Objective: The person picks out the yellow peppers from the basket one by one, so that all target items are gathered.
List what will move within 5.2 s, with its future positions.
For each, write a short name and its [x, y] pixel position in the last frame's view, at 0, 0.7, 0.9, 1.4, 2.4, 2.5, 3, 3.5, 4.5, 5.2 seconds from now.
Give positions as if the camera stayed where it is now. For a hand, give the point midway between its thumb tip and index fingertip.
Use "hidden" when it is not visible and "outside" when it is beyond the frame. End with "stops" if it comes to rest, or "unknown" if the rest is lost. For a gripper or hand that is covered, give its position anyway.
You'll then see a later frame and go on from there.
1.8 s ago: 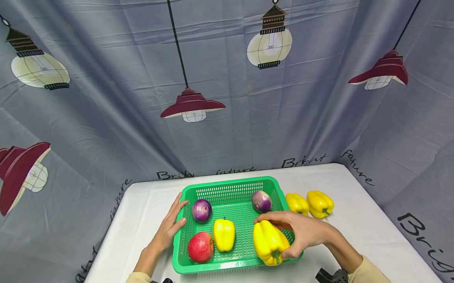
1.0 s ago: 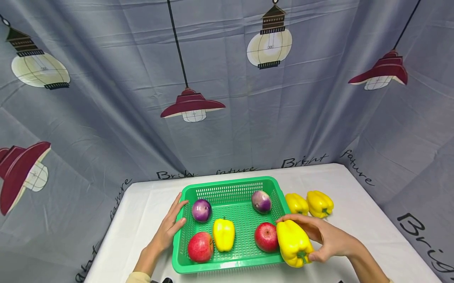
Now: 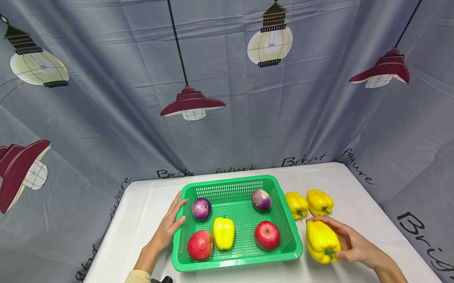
yellow bell pepper: [323, 242] [313, 244] [311, 243] [312, 240] [308, 232] stops
right hand: [329, 236] [319, 240] [317, 239] [319, 239] [322, 239] [322, 238] [327, 238] [327, 224] [290, 204] [267, 196]

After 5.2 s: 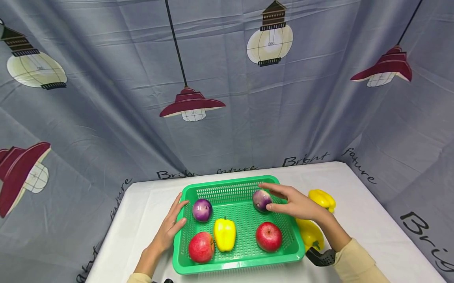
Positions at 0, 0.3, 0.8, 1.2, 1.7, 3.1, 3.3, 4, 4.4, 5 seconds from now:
yellow bell pepper: [225, 235] [225, 235] [225, 235] [225, 235] [225, 235] [224, 235] [225, 234] [224, 232] [222, 229] [223, 223]
right hand: [268, 197] [261, 198] [249, 204] [241, 210] [231, 220] [221, 235] [222, 234] [221, 232] [220, 228] [222, 222]

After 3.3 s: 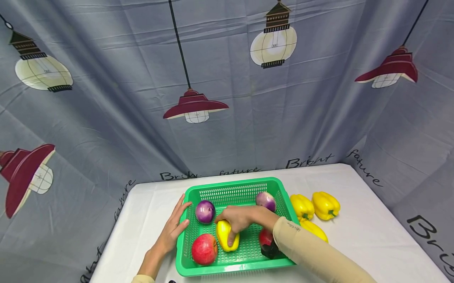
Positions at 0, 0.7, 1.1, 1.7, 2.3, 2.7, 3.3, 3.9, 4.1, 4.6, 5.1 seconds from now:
yellow bell pepper: [228, 236] [227, 235] [225, 231] [226, 225] [235, 220] [237, 224] [246, 226] [271, 214] [282, 212] [311, 210] [336, 220]
right hand: [225, 236] [224, 234] [223, 230] [225, 224] [233, 216] [237, 219] [246, 220] [275, 208] [287, 206] [318, 203] [348, 215]

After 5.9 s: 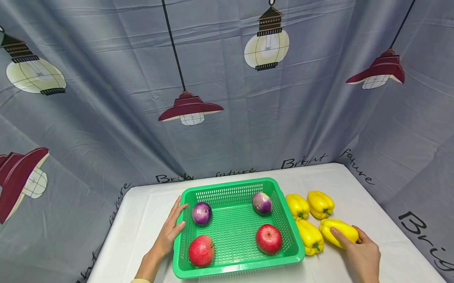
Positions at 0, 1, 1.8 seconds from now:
right hand: [353, 227] [357, 236] unknown

